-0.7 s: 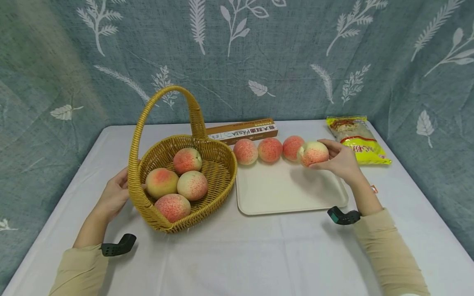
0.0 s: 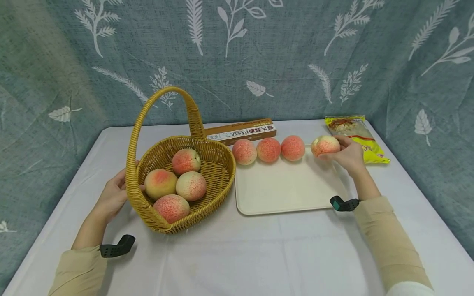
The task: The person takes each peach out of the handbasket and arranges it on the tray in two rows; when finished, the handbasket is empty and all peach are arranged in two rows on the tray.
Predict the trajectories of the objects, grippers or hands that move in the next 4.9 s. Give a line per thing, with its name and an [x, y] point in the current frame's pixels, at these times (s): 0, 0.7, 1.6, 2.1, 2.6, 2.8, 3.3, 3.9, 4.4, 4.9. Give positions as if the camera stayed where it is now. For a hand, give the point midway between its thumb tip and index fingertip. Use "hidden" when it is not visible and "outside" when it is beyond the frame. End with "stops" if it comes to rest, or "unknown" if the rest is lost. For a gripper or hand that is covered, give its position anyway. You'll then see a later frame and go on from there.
right hand: [314, 145] [307, 146] [305, 143] [306, 141] [305, 137] [297, 136] [272, 140] [237, 159] [203, 172] [183, 179]

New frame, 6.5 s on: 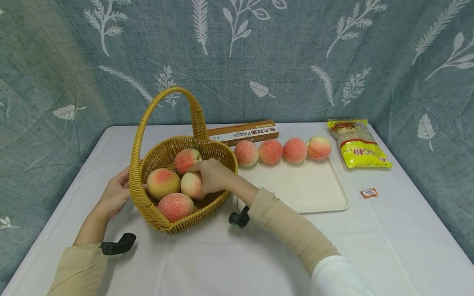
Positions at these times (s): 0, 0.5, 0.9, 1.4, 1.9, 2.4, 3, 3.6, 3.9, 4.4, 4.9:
cream and pink peach: [194, 185] [196, 178] [205, 172] [216, 167] [230, 158] [246, 154] [257, 160] [254, 169] [252, 173] stops
right hand: [184, 184] [189, 176] [197, 170] [207, 165] [222, 155] [237, 152] [248, 159] [246, 167] [243, 169] stops

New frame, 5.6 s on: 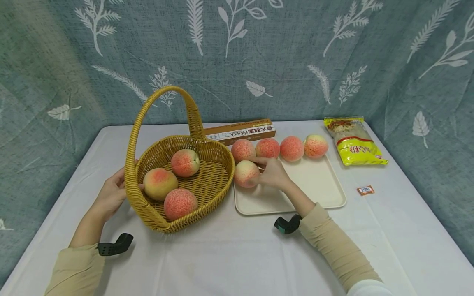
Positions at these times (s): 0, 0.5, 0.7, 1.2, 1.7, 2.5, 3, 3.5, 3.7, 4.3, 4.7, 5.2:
speckled red-pink peach: [181, 204] [181, 204] [181, 204] [181, 204] [181, 204] [181, 204] [181, 204] [179, 203] [179, 203] [179, 200] [182, 189] [195, 178]
right hand: [239, 170] [239, 170] [240, 169] [238, 162] [220, 156] [174, 183] [166, 195] [167, 200] [167, 202] [168, 197] [171, 184] [186, 172]

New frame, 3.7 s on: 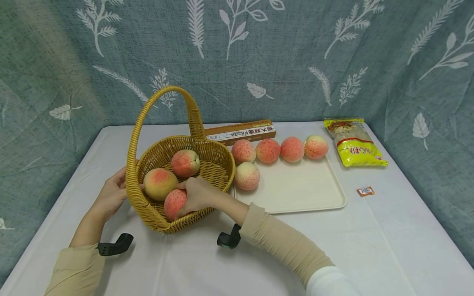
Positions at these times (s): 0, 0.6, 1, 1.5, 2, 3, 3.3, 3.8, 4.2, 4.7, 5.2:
speckled red-pink peach: [179, 204] [179, 200] [183, 190] [195, 178] [213, 170] [251, 160] [261, 161] [275, 158] [280, 162] [276, 169] [273, 171]
right hand: [167, 202] [168, 197] [172, 184] [186, 173] [203, 164] [240, 155] [248, 155] [263, 154] [269, 157] [266, 162] [262, 165]

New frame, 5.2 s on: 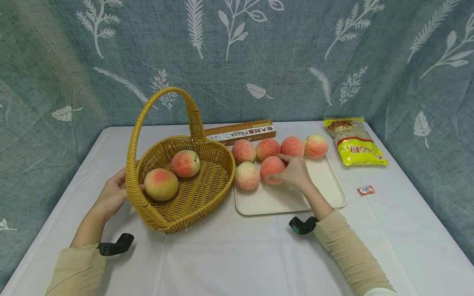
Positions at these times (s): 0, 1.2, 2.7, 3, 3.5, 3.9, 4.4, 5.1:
yellow peach with red blush: [161, 184] [161, 184] [161, 184] [161, 184] [161, 184] [161, 184] [163, 185] [166, 173]
right hand: [262, 165] [255, 157] [152, 173] [151, 174] [149, 178] [149, 183] [154, 186] [156, 173]

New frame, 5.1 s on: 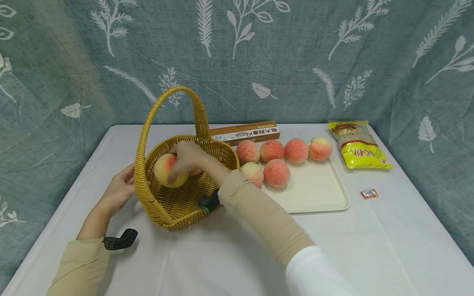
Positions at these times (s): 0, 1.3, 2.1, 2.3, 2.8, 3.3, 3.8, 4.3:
yellow peach with red blush: [171, 170] [222, 160] [285, 157] [297, 161] [307, 166] [305, 172] stops
right hand: [162, 170] [213, 156] [276, 153] [287, 156] [297, 162] [293, 168] [291, 167] [288, 155]

